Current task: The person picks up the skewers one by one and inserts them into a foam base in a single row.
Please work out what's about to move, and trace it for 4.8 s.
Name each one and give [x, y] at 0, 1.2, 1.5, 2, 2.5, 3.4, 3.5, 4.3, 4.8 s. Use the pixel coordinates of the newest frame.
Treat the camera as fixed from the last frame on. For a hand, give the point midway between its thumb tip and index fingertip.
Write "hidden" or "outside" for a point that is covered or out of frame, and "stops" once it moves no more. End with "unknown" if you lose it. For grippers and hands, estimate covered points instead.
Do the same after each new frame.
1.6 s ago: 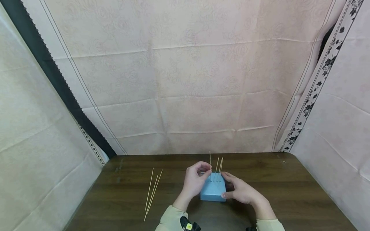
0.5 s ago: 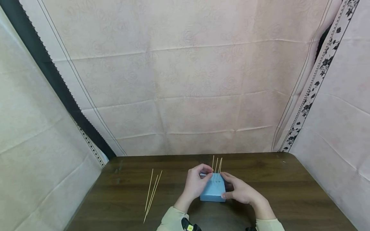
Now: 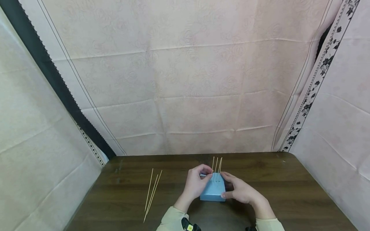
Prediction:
left hand: [212, 173] [212, 174] [212, 174] [212, 174] [211, 174] [208, 173] [207, 172] [177, 179] [161, 179]

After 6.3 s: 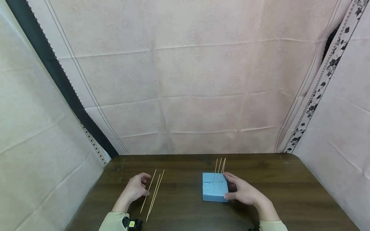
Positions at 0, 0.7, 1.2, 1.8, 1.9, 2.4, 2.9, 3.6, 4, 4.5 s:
thin wooden skewer: [148, 191] [147, 191] [146, 186] [147, 182] [148, 181] [153, 176] [156, 170] [178, 172] [185, 172] [187, 174]
left hand: [148, 186] [147, 186] [145, 182] [147, 178] [147, 177] [151, 173] [152, 170] [170, 171] [176, 169] [178, 170]

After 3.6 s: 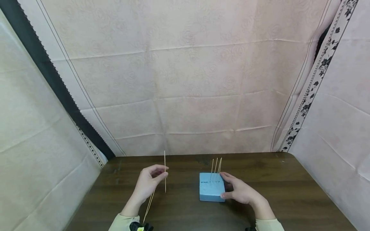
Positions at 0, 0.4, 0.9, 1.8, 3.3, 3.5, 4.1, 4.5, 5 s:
thin wooden skewer: [165, 171] [171, 171] [172, 172] [195, 164] [204, 165] [205, 166] [206, 166] stops
left hand: [166, 171] [172, 170] [175, 171] [197, 165] [205, 165] [206, 165] [207, 167] [208, 169] [208, 171]

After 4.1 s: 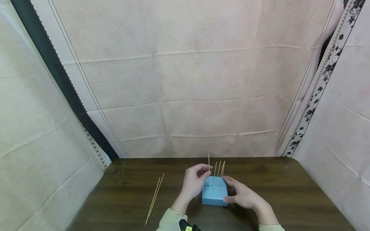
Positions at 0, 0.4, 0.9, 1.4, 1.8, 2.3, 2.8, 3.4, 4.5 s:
left hand: [210, 170] [211, 172] [211, 174] [212, 176] [211, 176] [211, 177] [211, 179] [211, 176] [201, 174]

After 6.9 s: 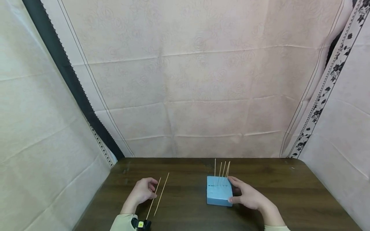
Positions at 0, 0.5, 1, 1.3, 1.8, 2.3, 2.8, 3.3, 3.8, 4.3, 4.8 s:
thin wooden skewer: [153, 200] [151, 199] [150, 199] [150, 199] [148, 194] [149, 191] [153, 184] [156, 177] [171, 169] [193, 169] [204, 166]
left hand: [155, 190] [153, 191] [152, 191] [152, 191] [152, 187] [153, 182] [155, 177] [157, 171] [171, 167] [192, 165] [204, 164]

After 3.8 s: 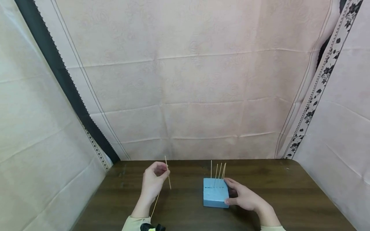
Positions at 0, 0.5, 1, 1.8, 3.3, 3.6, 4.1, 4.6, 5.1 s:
thin wooden skewer: [168, 172] [189, 171] [200, 168] [205, 171] [209, 173] stops
left hand: [167, 169] [188, 167] [200, 166] [205, 167] [208, 173] stops

